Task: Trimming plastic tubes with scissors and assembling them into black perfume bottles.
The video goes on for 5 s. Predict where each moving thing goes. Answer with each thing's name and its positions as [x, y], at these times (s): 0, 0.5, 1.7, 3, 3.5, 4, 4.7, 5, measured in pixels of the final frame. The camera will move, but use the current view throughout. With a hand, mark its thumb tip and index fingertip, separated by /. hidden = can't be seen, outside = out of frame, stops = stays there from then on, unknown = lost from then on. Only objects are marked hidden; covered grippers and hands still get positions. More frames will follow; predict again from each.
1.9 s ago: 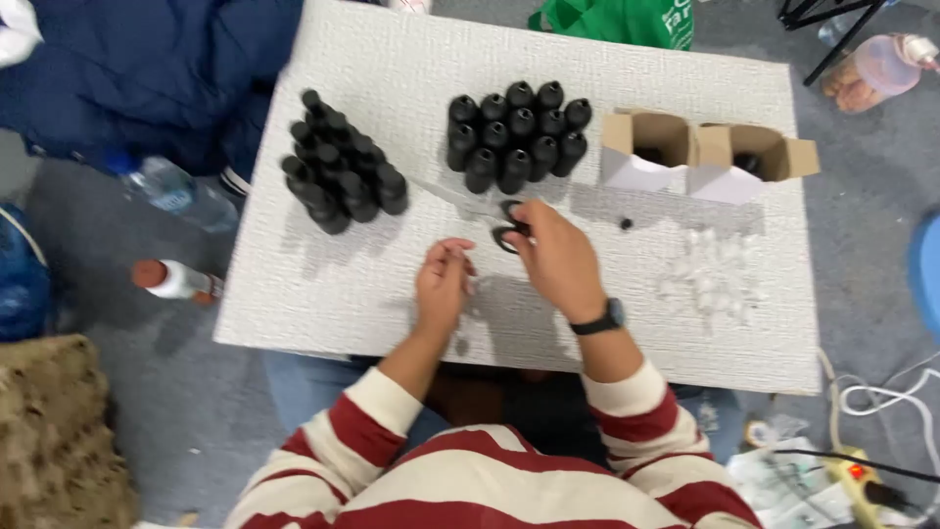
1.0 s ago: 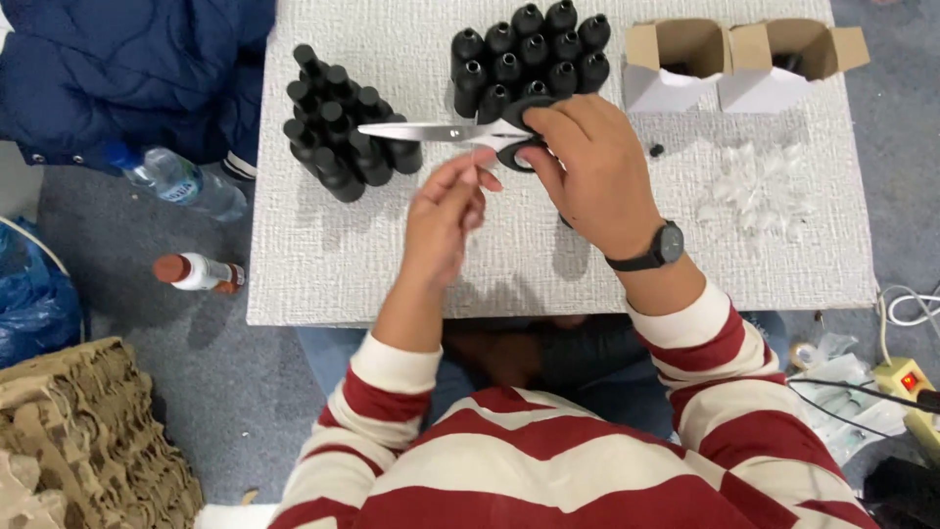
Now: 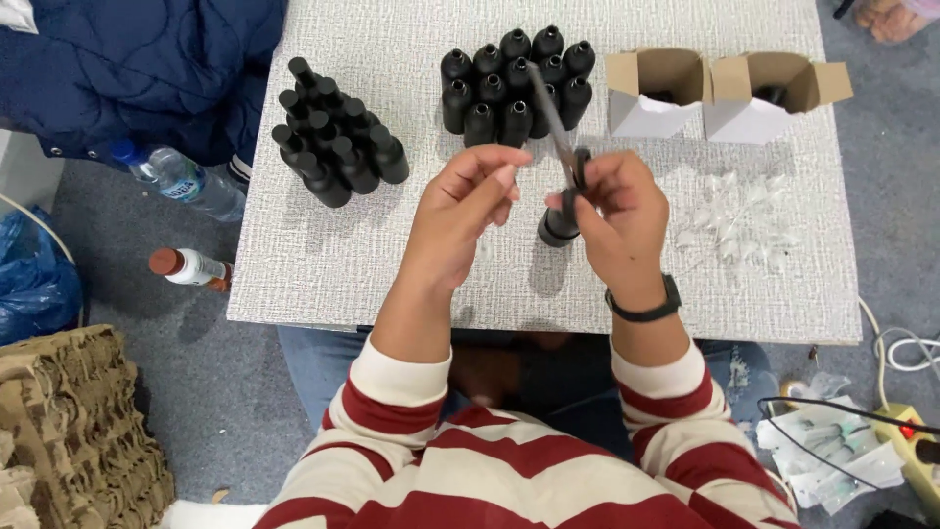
black-handled scissors: [566, 151] [606, 170] [649, 192] [571, 230] [568, 224] [564, 225] [515, 220] [509, 223]
clear spray pump with tube: hidden hidden hidden [508, 318] [507, 321] [505, 323] [488, 304] [473, 302]
left hand: [507, 173]/[521, 157] [555, 178]/[561, 162] [551, 187]/[551, 172] [560, 203]/[557, 182] [559, 204]/[556, 183] [552, 201]/[552, 182] [504, 194]/[502, 182] [500, 199]/[498, 188]
right hand: [562, 191]/[579, 186] [569, 219]/[573, 227] [657, 265]/[556, 204] [538, 276]/[560, 275] [538, 273]/[561, 275] [537, 269]/[559, 274] [498, 245]/[517, 271] [493, 245]/[507, 277]

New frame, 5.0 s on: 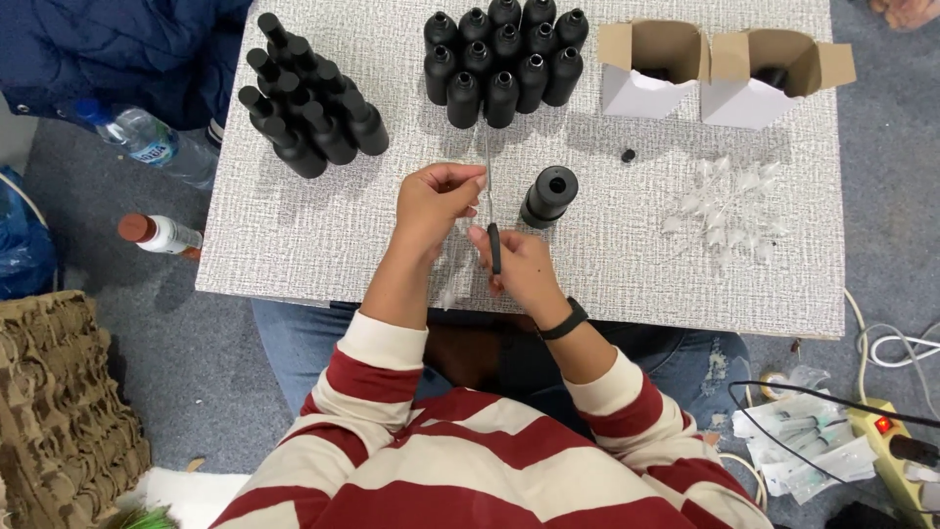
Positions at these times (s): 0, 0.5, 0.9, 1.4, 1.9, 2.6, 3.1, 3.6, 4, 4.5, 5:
black-handled scissors: [491, 210] [493, 247] [493, 246] [494, 245] [492, 244] [629, 204] [602, 213] stops
clear spray pump with tube: [448, 291] [455, 319] [465, 319] [464, 318] [460, 318] hidden hidden hidden hidden hidden hidden
black cylindrical pressing tool: [549, 195] [549, 195] [549, 195] [549, 195] [549, 195] [549, 195] [572, 136] [564, 140] stops
left hand: [481, 184]/[481, 172] [478, 219]/[480, 209] [476, 222]/[482, 213] [476, 224]/[482, 214] [473, 222]/[478, 215] [546, 220]/[512, 153] [578, 159]/[560, 120] [510, 147]/[488, 110] [231, 207]/[286, 170] [322, 220]/[363, 204] [358, 215]/[398, 207]
right hand: [472, 232]/[486, 266] [474, 256]/[492, 294] [470, 255]/[488, 296] [468, 255]/[485, 295] [470, 260]/[484, 298] [605, 245]/[613, 260] [598, 235]/[618, 241] [599, 230]/[604, 222] [367, 207]/[389, 157] [479, 255]/[511, 217] [614, 311]/[614, 296]

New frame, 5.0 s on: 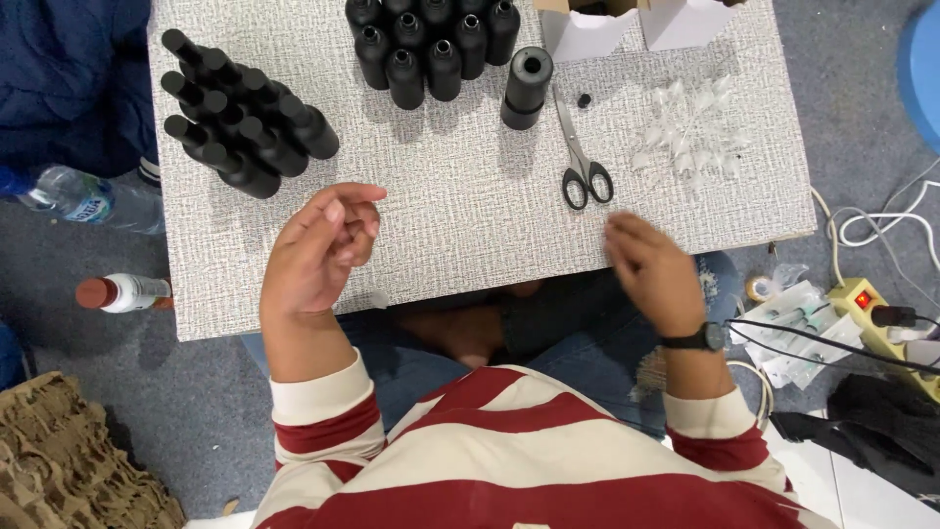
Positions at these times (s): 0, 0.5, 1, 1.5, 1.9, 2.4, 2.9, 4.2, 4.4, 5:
clear spray pump with tube: hidden [671, 177] [493, 232] [527, 199] [533, 191] [535, 192] [535, 188] [650, 90] [631, 98] [610, 104]
black perfume bottle: [405, 79] [405, 79] [405, 79] [405, 79] [405, 79] [410, 64] [416, 89] [433, 159] [434, 162] [429, 169]
left hand: [337, 209]/[376, 190] [396, 189]/[432, 183] [378, 168]/[414, 136] [441, 71]/[435, 34] [337, 40]/outside [426, 94]/[362, 53] [435, 104]/[396, 82] [430, 173]/[433, 144] [428, 173]/[435, 148] [415, 162]/[430, 151]
right hand: [609, 248]/[605, 233] [672, 182]/[669, 172] [492, 241]/[489, 229] [521, 206]/[524, 189] [531, 200]/[532, 181] [534, 197]/[535, 186] [539, 200]/[545, 189] [654, 95]/[671, 81] [623, 103]/[642, 88] [609, 106]/[617, 90]

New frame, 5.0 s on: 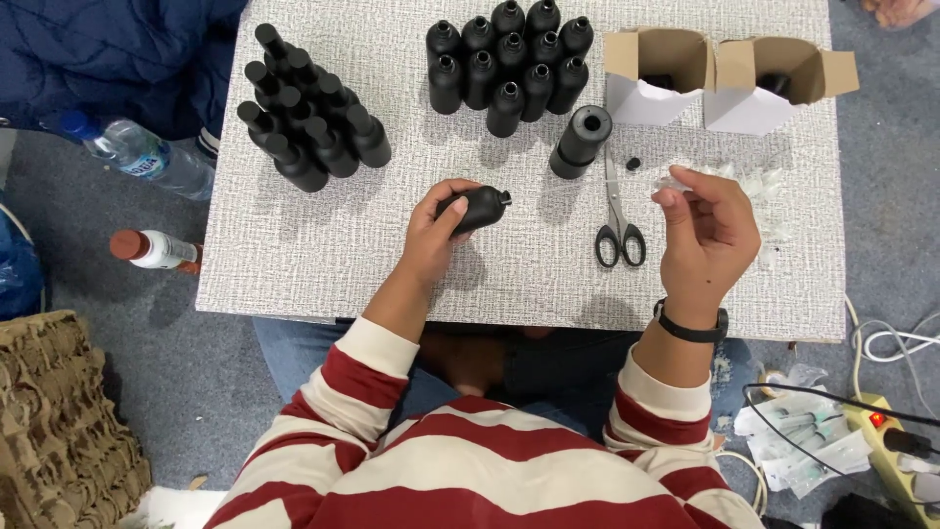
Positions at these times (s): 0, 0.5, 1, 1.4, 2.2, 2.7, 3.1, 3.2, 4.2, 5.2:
clear spray pump with tube: [665, 182] [671, 181] [660, 182] [646, 184] [611, 193] [622, 190] [597, 207] [597, 206] [574, 218] [549, 220]
right hand: [664, 184]/[675, 170] [677, 183]/[684, 170] [663, 183]/[671, 169] [648, 185]/[655, 171] [606, 193]/[614, 176] [622, 195]/[631, 179] [592, 204]/[597, 190] [590, 204]/[595, 192] [576, 214]/[577, 209] [552, 221]/[555, 211]

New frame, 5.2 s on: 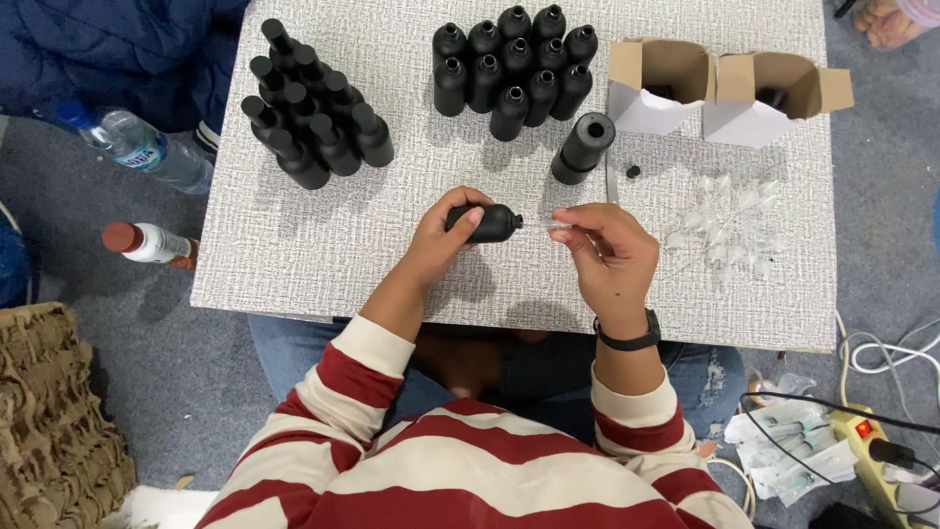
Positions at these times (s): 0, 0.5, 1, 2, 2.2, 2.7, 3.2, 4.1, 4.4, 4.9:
clear spray pump with tube: [554, 223] [549, 223] [547, 223] [541, 223] [539, 223] [536, 225] [529, 226] [524, 229] [522, 231] [528, 223]
right hand: [556, 224]/[560, 214] [549, 225]/[554, 214] [547, 222]/[555, 210] [542, 223]/[546, 212] [543, 221]/[544, 212] [538, 224]/[541, 215] [532, 228]/[531, 219] [524, 231]/[526, 222] stops

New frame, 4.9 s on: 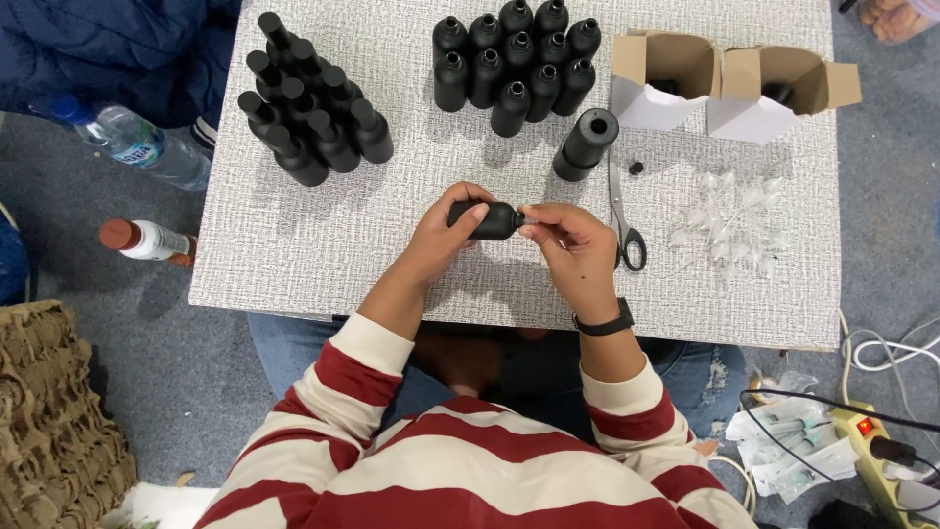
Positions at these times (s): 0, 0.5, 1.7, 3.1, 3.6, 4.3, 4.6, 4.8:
clear spray pump with tube: [529, 220] [525, 220] [530, 225] [533, 231] [517, 205] [515, 218] stops
left hand: [484, 204]/[492, 200] [480, 200]/[489, 200] [502, 237]/[492, 208] [513, 257]/[496, 217] [508, 242]/[500, 213] [502, 246]/[499, 210] stops
right hand: [524, 225]/[527, 212] [523, 225]/[526, 205] [528, 223]/[532, 215] [539, 207]/[540, 250] [548, 190]/[544, 228] [666, 55]/[660, 44] [655, 96]/[641, 79] [655, 78]/[642, 63]

